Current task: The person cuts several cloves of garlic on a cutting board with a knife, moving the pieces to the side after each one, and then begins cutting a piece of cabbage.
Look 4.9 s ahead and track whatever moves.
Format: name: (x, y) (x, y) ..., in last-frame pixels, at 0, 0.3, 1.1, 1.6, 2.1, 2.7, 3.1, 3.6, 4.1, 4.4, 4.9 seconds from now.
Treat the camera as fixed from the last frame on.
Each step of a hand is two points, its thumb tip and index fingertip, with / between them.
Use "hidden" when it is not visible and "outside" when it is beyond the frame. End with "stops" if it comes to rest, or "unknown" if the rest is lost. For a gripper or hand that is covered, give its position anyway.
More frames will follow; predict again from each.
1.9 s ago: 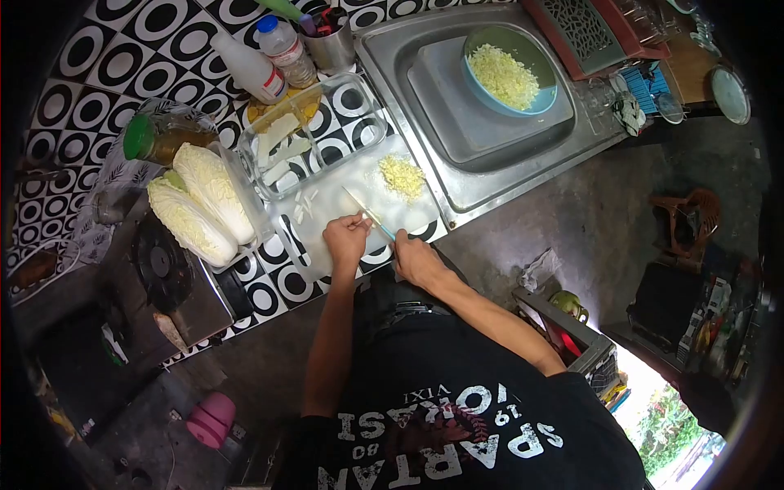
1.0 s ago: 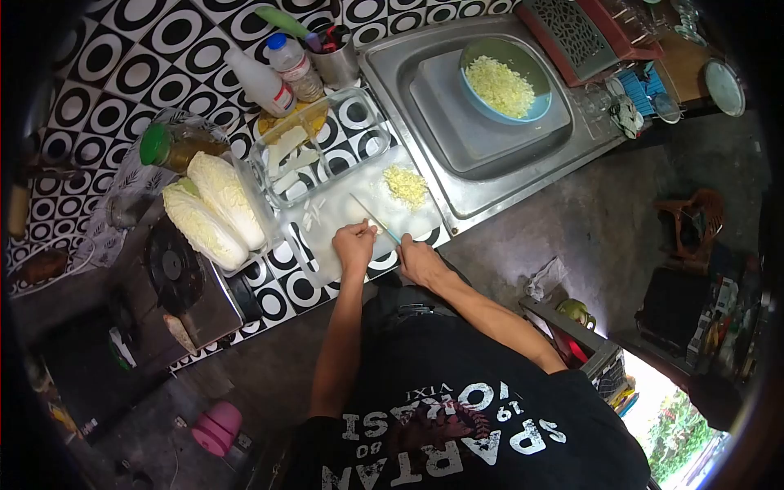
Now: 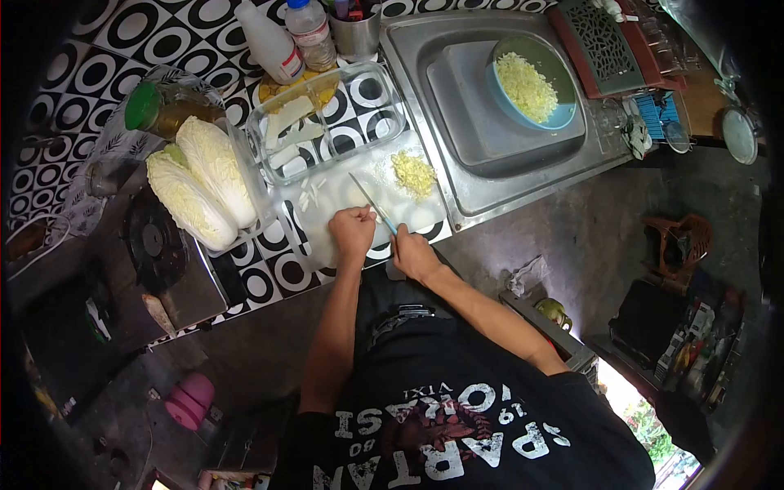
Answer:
knife with light blue handle: (376, 207) (374, 209) (374, 209) (372, 209) (373, 210) (372, 210) (374, 209) (371, 209) (371, 209) (369, 207) (387, 195)
right hand: (393, 242)/(401, 241) (401, 246)/(405, 239) (395, 240)/(404, 239) (393, 246)/(401, 240) (393, 241)/(403, 239) (395, 239)/(403, 237) (394, 239)/(403, 238) (393, 239)/(401, 238) (391, 240)/(400, 239) (387, 240)/(396, 237) (407, 227)/(415, 226)

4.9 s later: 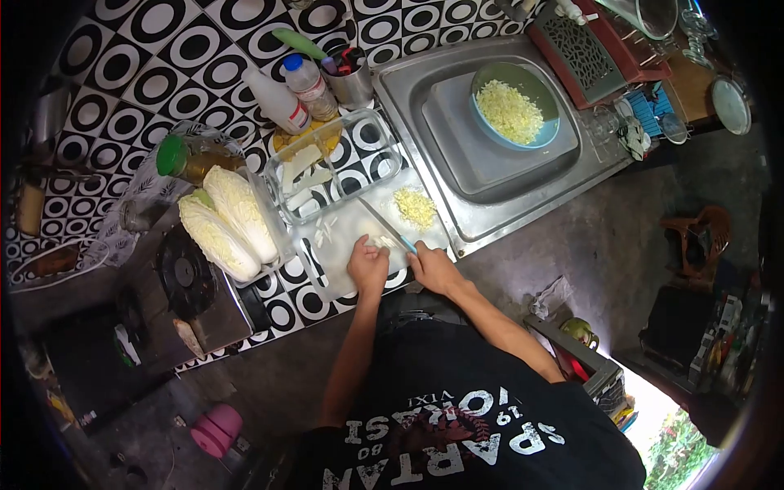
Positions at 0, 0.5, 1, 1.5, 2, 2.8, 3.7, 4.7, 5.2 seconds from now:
knife with light blue handle: (391, 228) (410, 230) (397, 234) (380, 227) (342, 211) (397, 231) (456, 255) (398, 249) (406, 246)
small white vegetable piece: (380, 243) (358, 237) (312, 222) (323, 230) stops
white vegetable strip: (299, 200) (299, 200) (299, 200) (304, 191) (284, 209) (365, 242) (388, 232) (375, 245) (378, 241)
left hand: (384, 248)/(367, 237) (368, 238)/(364, 227) (318, 218)/(314, 208) (306, 201)/(301, 192) (294, 207)/(287, 207) (375, 244)/(364, 232) (408, 236)/(402, 217) (387, 252)/(369, 233) (378, 253)/(364, 241)
right hand: (410, 256)/(419, 255) (428, 260)/(436, 261) (420, 260)/(428, 258) (413, 249)/(416, 231) (360, 240)/(361, 224) (422, 259)/(428, 253) (481, 285)/(489, 271) (424, 273)/(430, 271) (427, 272)/(431, 273)

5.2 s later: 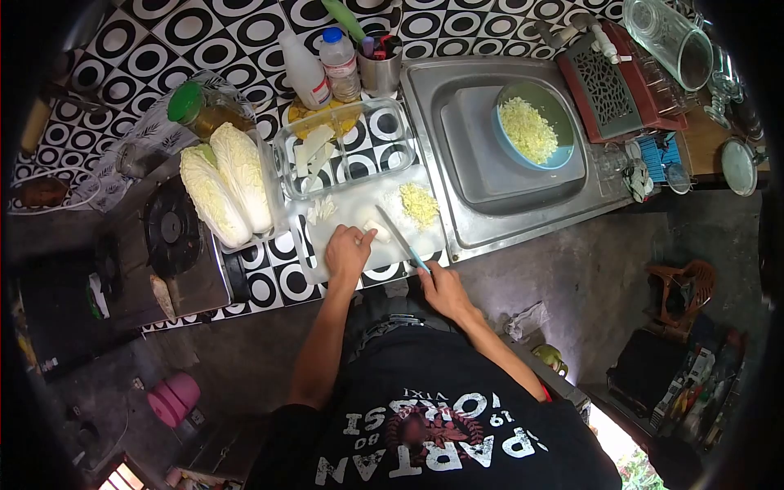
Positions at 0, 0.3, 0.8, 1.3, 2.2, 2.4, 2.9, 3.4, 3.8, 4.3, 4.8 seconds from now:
knife with light blue handle: (404, 240) (401, 234) (388, 239) (385, 240) (379, 239) (376, 243) (365, 228) (419, 233) (411, 231) (393, 237) (396, 237)
white vegetable strip: (376, 232) (373, 231) (376, 232) (376, 230) (372, 233) (373, 235) (367, 236) (371, 218) (336, 232) (343, 234) (376, 241)
left hand: (373, 243)/(361, 229) (375, 240)/(367, 225) (377, 239)/(370, 231) (374, 239)/(372, 234) (369, 239)/(363, 234) (367, 239)/(363, 235) (364, 243)/(362, 231) (389, 234)/(383, 216) (345, 236)/(337, 226) (349, 236)/(339, 233) (386, 244)/(377, 232)
right hand: (421, 270)/(425, 272) (419, 266)/(420, 271) (405, 270)/(414, 272) (402, 269)/(413, 271) (393, 269)/(404, 273) (392, 274)/(403, 276) (383, 258)/(392, 259) (433, 269)/(440, 273) (426, 265)/(433, 268) (412, 265)/(421, 269) (410, 266)/(420, 271)

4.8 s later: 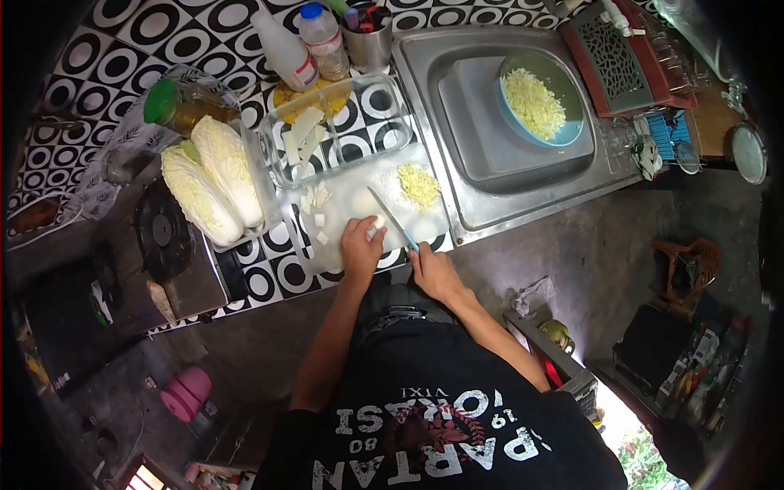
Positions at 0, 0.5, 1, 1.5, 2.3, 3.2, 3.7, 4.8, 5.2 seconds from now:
knife with light blue handle: (396, 222) (389, 227) (382, 216) (375, 215) (370, 213) (373, 214) (374, 216) (398, 209) (408, 211)
white vegetable strip: (375, 227) (380, 221) (379, 222) (375, 224) (374, 223) (375, 226) (376, 224) (388, 211) (322, 196)
left hand: (385, 230)/(375, 217) (381, 226)/(378, 219) (379, 225)/(377, 220) (378, 227)/(377, 223) (373, 229)/(375, 225) (371, 229)/(373, 225) (372, 227)/(372, 223) (394, 222)/(391, 209) (335, 208)/(335, 203)
right hand: (412, 253)/(422, 256) (408, 260)/(418, 261) (405, 252)/(414, 249) (400, 251)/(406, 245) (398, 252)/(402, 243) (394, 248)/(403, 243) (393, 246)/(403, 245) (416, 242)/(424, 245) (430, 238)/(437, 241)

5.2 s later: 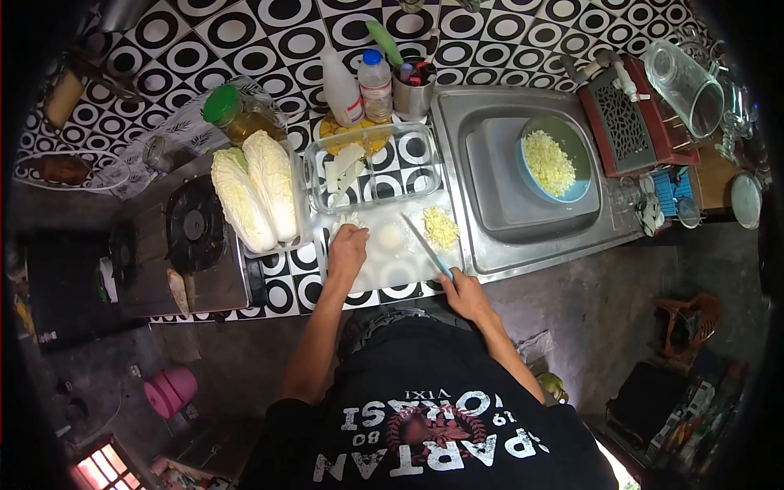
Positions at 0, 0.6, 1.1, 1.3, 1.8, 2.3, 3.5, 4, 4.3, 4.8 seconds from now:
knife with light blue handle: (429, 249) (436, 262) (411, 278) (372, 262) (398, 255) (427, 249) (409, 244) stops
white vegetable chunk: (347, 262) (347, 262) (342, 259) (331, 258) (331, 277) (408, 256) stops
left hand: (364, 237)/(364, 233) (353, 268)/(335, 253) (350, 257)/(340, 252) (333, 265)/(323, 259) (339, 290)/(329, 285) (412, 264)/(407, 251) (409, 262)/(405, 253) stops
right hand: (446, 275)/(451, 278) (446, 291)/(453, 297) (402, 305)/(407, 313) (362, 289)/(370, 297) (398, 286)/(408, 290) (437, 283)/(443, 280) (423, 284)/(430, 274) (422, 292)/(428, 286) (421, 285)/(428, 273) (418, 291)/(424, 282)

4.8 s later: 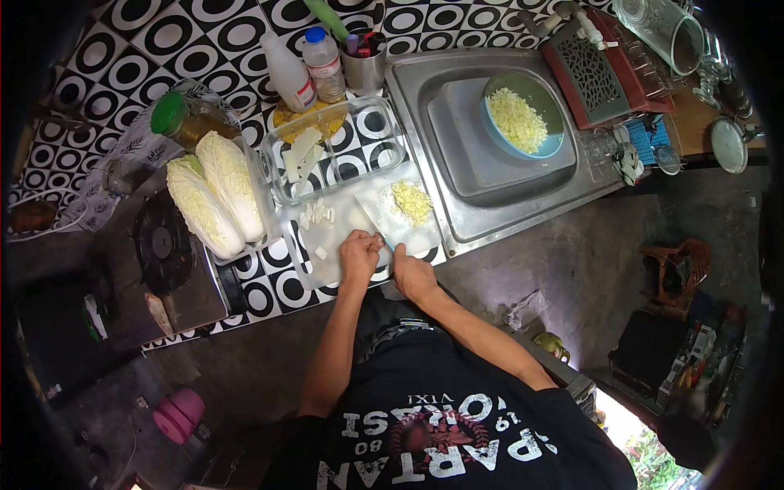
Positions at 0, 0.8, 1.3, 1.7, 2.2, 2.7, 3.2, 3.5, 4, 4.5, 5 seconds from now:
knife with light blue handle: (379, 228) (373, 225) (378, 233) (371, 225) (369, 227) (395, 225) (394, 227) (383, 234) (342, 245) (351, 234) (398, 227)
white vegetable chunk: (379, 238) (377, 238) (377, 240) (377, 240) (375, 242) (381, 237) (328, 212) (319, 214) (319, 214) hidden hidden
white vegetable chunk: (321, 252) (321, 252) (321, 252) (321, 252) (321, 252) (321, 252) (319, 254) (318, 255) (305, 258) hidden hidden
left hand: (378, 242)/(377, 238) (373, 246)/(377, 240) (370, 245)/(375, 240) (368, 244)/(373, 239) (369, 244)/(372, 241) (388, 248)/(379, 227) (336, 224)/(340, 213) (327, 262)/(320, 249) (326, 269)/(316, 253) (359, 245)/(362, 231) (336, 233)/(328, 217)
right hand: (399, 271)/(404, 260) (396, 267)/(400, 257) (398, 277)/(403, 263) (393, 266)/(398, 252) (389, 268)/(395, 255) (409, 261)/(419, 256) (406, 259)/(416, 258) (384, 268)/(395, 269) (351, 279)/(361, 279) (389, 256)/(382, 239) (442, 249)/(441, 236)

